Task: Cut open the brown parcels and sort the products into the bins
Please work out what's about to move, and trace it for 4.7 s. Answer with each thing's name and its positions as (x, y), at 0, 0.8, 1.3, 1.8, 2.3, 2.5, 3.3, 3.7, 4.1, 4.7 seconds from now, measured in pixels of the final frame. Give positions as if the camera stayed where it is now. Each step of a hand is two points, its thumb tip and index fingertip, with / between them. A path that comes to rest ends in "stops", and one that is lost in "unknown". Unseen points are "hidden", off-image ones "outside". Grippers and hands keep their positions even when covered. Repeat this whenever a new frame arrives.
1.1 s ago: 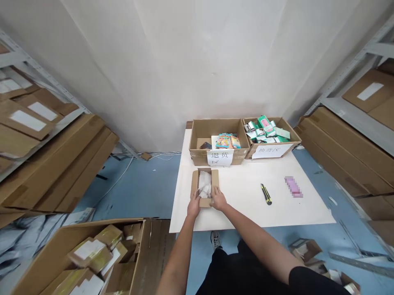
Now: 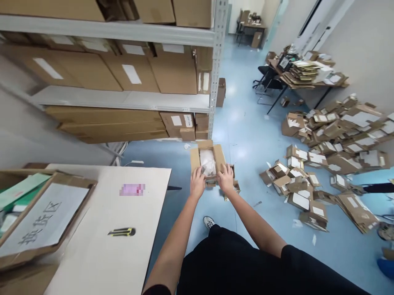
open cardboard box with white padding: (207, 161) (246, 174) hidden hidden hidden hidden hidden hidden hidden hidden
left hand: (203, 180)/(206, 177) (178, 192)/(178, 184) outside unknown
right hand: (217, 178)/(216, 176) (189, 183)/(183, 177) outside unknown

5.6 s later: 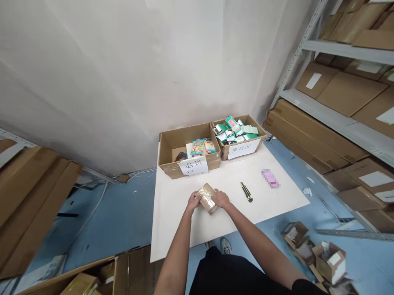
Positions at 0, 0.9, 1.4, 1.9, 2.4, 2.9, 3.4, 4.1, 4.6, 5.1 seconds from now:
taped brown parcel with white label: (207, 198) (213, 187) (219, 195) (220, 195) (222, 193) (226, 192) stops
black and yellow utility knife: (246, 192) (246, 192) (244, 189) (219, 184) (224, 191) (245, 208) (240, 184) (246, 190) (248, 193) (252, 194)
left hand: (204, 193)/(201, 192) (213, 195)/(210, 179) (225, 202)/(215, 188) (226, 203)/(216, 188) (224, 203)/(218, 188) (225, 202)/(221, 189) (231, 202)/(223, 194) (226, 200)/(221, 191) (228, 200)/(224, 192) (226, 195)/(222, 189)
right hand: (212, 197)/(215, 192) (240, 197)/(238, 189) (247, 194)/(246, 191) (223, 189)/(219, 182) (228, 200)/(222, 189) (249, 212)/(242, 204) (236, 191)/(241, 181) (250, 194)/(245, 188) (251, 198)/(246, 192) (250, 196)/(251, 191)

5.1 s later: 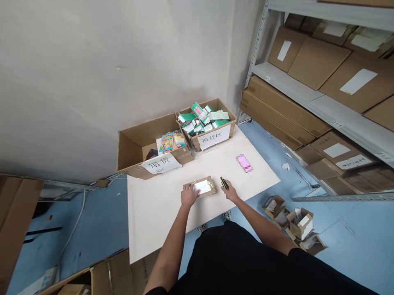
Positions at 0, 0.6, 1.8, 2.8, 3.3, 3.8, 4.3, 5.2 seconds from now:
taped brown parcel with white label: (202, 188) (208, 185) (200, 186) (200, 185) (201, 185) (201, 186) (207, 187) (188, 189)
black and yellow utility knife: (225, 184) (213, 165) (220, 181) (216, 182) (217, 184) (220, 181) (218, 170) (198, 187)
left hand: (198, 190)/(195, 184) (195, 200)/(198, 189) (207, 192)/(201, 184) (206, 192)/(201, 184) (206, 193)/(201, 184) (204, 191)/(199, 184) (204, 192)/(199, 186) (184, 207)/(182, 197)
right hand: (221, 187)/(223, 181) (207, 172)/(214, 163) (221, 183)/(218, 179) (216, 189)/(214, 180) (217, 192)/(215, 183) (222, 186)/(221, 180) (213, 177)/(219, 171) (197, 183)/(196, 188)

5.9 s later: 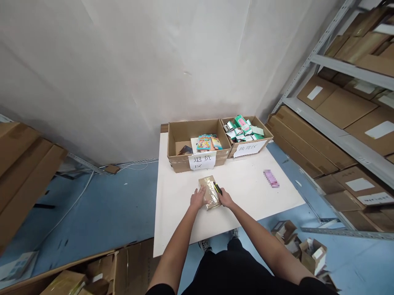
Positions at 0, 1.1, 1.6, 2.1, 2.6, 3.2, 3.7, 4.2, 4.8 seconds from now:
taped brown parcel with white label: (210, 193) (213, 192) (217, 189) (221, 187) (220, 186) (225, 186) stops
black and yellow utility knife: (218, 189) (223, 204) (234, 186) (238, 178) (236, 183) (238, 189) (233, 171) (237, 176) (241, 185)
left hand: (209, 203)/(207, 187) (212, 202)/(208, 188) (222, 196)/(213, 189) (223, 195)/(220, 185) (223, 194)/(219, 186) (219, 187)/(216, 180) (221, 195)/(222, 189) (227, 199)/(221, 186) (227, 196)/(223, 188)
right hand: (218, 192)/(218, 190) (224, 212)/(220, 205) (229, 188)/(235, 182) (240, 181)/(238, 174) (240, 188)/(235, 182) (235, 190)/(240, 183) (229, 176)/(235, 169) (233, 183)/(239, 173) (246, 188)/(241, 181)

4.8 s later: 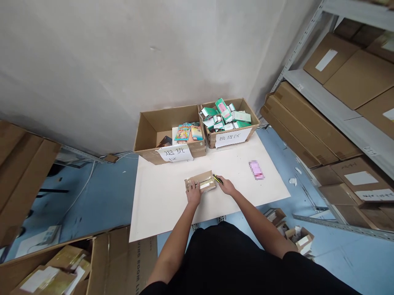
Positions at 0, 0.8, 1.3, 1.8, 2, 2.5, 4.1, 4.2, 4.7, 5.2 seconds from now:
taped brown parcel with white label: (201, 183) (195, 183) (195, 186) (194, 189) (191, 190) (193, 192) (191, 189) (190, 188) (187, 193) (165, 187)
black and yellow utility knife: (218, 179) (232, 183) (236, 180) stops
green and pink product carton: hidden hidden hidden (190, 191) (190, 191) (190, 191) (189, 189) (187, 187) (187, 186) (173, 177)
left hand: (201, 191)/(199, 182) (197, 190)/(192, 183) (193, 187)/(185, 178) (187, 187)/(187, 192) (182, 188)/(184, 193) (188, 194)/(193, 189) (187, 205)/(190, 205) (185, 205)/(189, 204) (184, 207)/(188, 205) (166, 203)/(168, 202)
right hand: (220, 183)/(216, 176) (233, 183)/(233, 185) (202, 185)/(207, 177) (201, 185)/(205, 173) (196, 187)/(204, 174) (209, 191)/(212, 179) (194, 196)/(190, 184) (195, 191)/(192, 179) (189, 185)/(191, 176) (185, 177)/(184, 165)

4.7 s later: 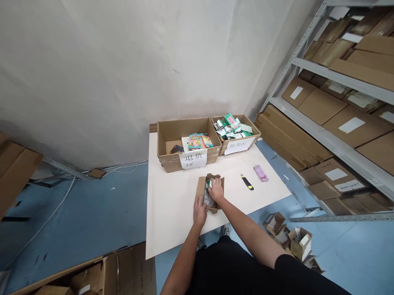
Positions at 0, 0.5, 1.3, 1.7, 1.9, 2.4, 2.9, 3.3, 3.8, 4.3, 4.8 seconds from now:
taped brown parcel with white label: (209, 193) (188, 190) stops
green and pink product carton: (210, 186) (204, 175) (220, 183) (221, 182) (220, 183) (219, 184) (218, 184) (221, 186) stops
pale bottle with silver cap: hidden hidden hidden hidden hidden (219, 182) (220, 181) (237, 164) (234, 158) stops
left hand: (206, 209)/(209, 206) (188, 207)/(189, 206) (193, 194)/(192, 185) (220, 189)/(222, 179) (218, 188)/(219, 180) (218, 189)/(218, 177) (218, 191)/(216, 179) (228, 178)/(218, 160) (240, 152)/(226, 135) (242, 148)/(224, 134) (243, 148)/(220, 134)
right hand: (210, 187)/(210, 178) (212, 176)/(210, 165) (221, 178)/(220, 174) (224, 179)/(220, 177) (221, 184)/(218, 177) (221, 187)/(220, 182) (220, 184)/(222, 179) (236, 158)/(240, 153) (238, 168)/(235, 150) (238, 166)/(240, 144) (237, 167)/(240, 146)

